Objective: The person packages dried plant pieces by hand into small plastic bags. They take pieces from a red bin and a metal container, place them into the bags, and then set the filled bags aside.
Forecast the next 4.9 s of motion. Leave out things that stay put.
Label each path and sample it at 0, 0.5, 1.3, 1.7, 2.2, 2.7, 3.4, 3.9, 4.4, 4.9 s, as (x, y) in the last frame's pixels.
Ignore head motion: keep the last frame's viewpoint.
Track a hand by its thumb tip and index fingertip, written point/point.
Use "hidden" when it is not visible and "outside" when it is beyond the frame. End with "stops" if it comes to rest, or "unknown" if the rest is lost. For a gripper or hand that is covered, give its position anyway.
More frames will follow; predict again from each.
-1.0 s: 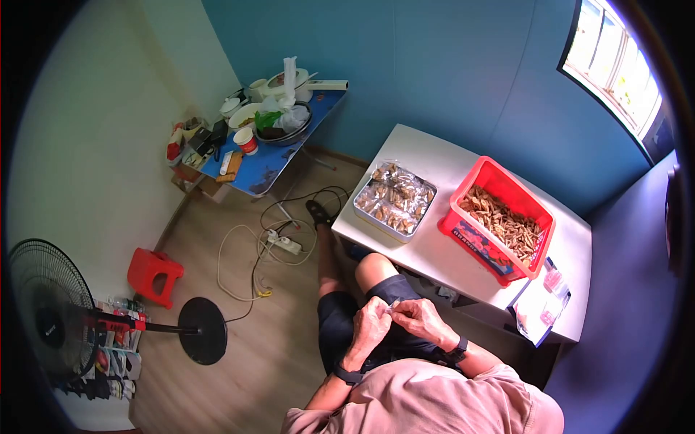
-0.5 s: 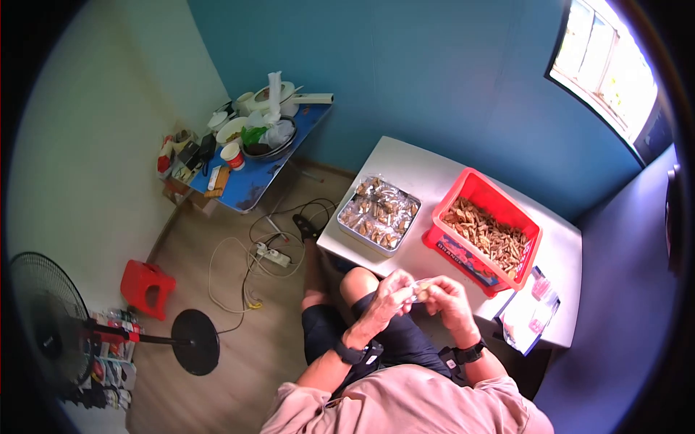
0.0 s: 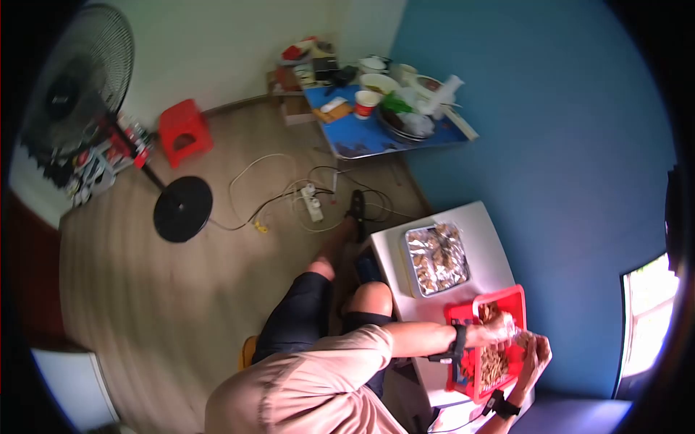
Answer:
small clear plastic bag: (517, 334) (500, 314) (453, 303) (436, 299) (415, 308) (376, 338) (372, 339) (370, 336) (367, 334) (364, 306)
small clear bag with dried pieces: hidden hidden hidden hidden (493, 337) (390, 317) (386, 320) (386, 322) (385, 315) (459, 275)
left hand: (514, 331)/(512, 333) (499, 314)/(502, 321) (457, 300)/(461, 311) (432, 291)/(442, 305) (420, 299)/(431, 312) (394, 326)/(404, 331) (381, 340)/(400, 339) (386, 335)/(399, 338) (382, 335)/(389, 339) (362, 319)/(370, 316)
right hand: (534, 336)/(528, 341) (516, 321)/(514, 323) (514, 325)/(513, 328) (517, 327)/(517, 330) (504, 328)/(503, 334) (396, 327)/(399, 319) (392, 327)/(397, 310) (391, 327)/(393, 322) (395, 316)/(396, 305) (461, 280)/(479, 265)

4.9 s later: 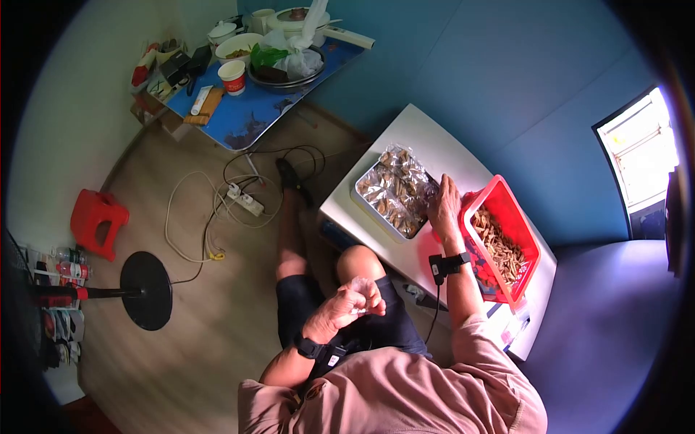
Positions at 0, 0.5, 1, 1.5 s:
small clear plastic bag: (358, 293) (347, 283) stops
left hand: (365, 307)/(370, 300) (356, 297)/(358, 291) (356, 293)/(357, 291) (356, 288)/(355, 289)

